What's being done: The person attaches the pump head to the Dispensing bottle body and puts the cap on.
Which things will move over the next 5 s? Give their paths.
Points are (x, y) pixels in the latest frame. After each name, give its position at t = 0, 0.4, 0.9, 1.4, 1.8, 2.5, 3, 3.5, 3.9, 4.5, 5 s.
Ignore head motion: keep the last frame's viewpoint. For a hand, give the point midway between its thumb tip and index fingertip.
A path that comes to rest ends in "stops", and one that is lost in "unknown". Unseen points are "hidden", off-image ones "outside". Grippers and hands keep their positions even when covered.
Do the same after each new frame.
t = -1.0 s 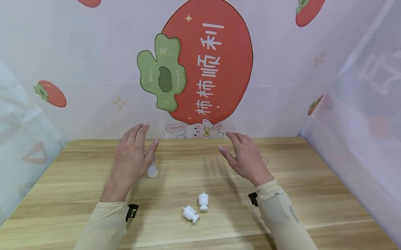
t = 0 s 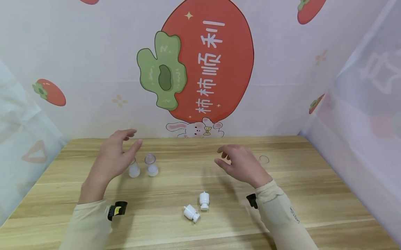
clear dispensing bottle body: (133, 168) (133, 168) (133, 168) (133, 166) (133, 166) (133, 162) (129, 154) (133, 148) (136, 147) stops
left hand: (135, 137) (133, 147) (131, 157) (130, 165) (129, 167) (129, 162) (126, 152) (130, 146) (132, 146) (135, 145) (135, 145)
right hand: (214, 160) (211, 166) (207, 173) (205, 176) (204, 178) (203, 181) (203, 188) (203, 194) (202, 196) (202, 201) (203, 201)

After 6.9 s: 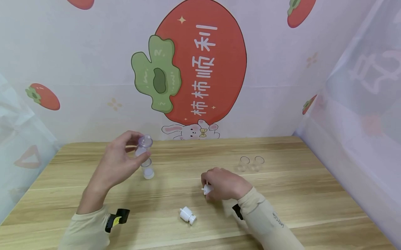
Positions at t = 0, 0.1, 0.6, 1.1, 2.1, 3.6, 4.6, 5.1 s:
clear dispensing bottle body: (143, 147) (144, 147) (151, 149) (156, 151) (166, 158) (173, 165) (175, 165) (178, 167)
white pump head: (207, 189) (208, 188) (211, 181) (212, 176) (216, 168) (219, 158) (215, 155) (213, 155)
left hand: (144, 147) (145, 148) (151, 150) (155, 152) (167, 161) (172, 169) (175, 169) (177, 171)
right hand: (204, 194) (204, 192) (205, 186) (207, 180) (210, 171) (211, 162) (209, 159) (208, 159)

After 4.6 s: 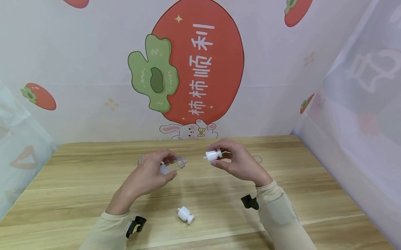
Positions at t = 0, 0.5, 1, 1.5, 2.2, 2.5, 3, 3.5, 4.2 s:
clear dispensing bottle body: (173, 165) (176, 167) (177, 169) (179, 170) stops
white pump head: (213, 155) (211, 155) (209, 156) (208, 156) (207, 157) stops
left hand: (173, 169) (175, 171) (177, 173) (179, 174) stops

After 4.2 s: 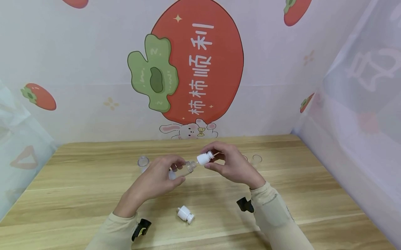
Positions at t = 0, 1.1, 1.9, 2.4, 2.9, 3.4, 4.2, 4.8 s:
white pump head: (205, 158) (202, 160) (201, 163) stops
right hand: (199, 162) (197, 164) (196, 166) stops

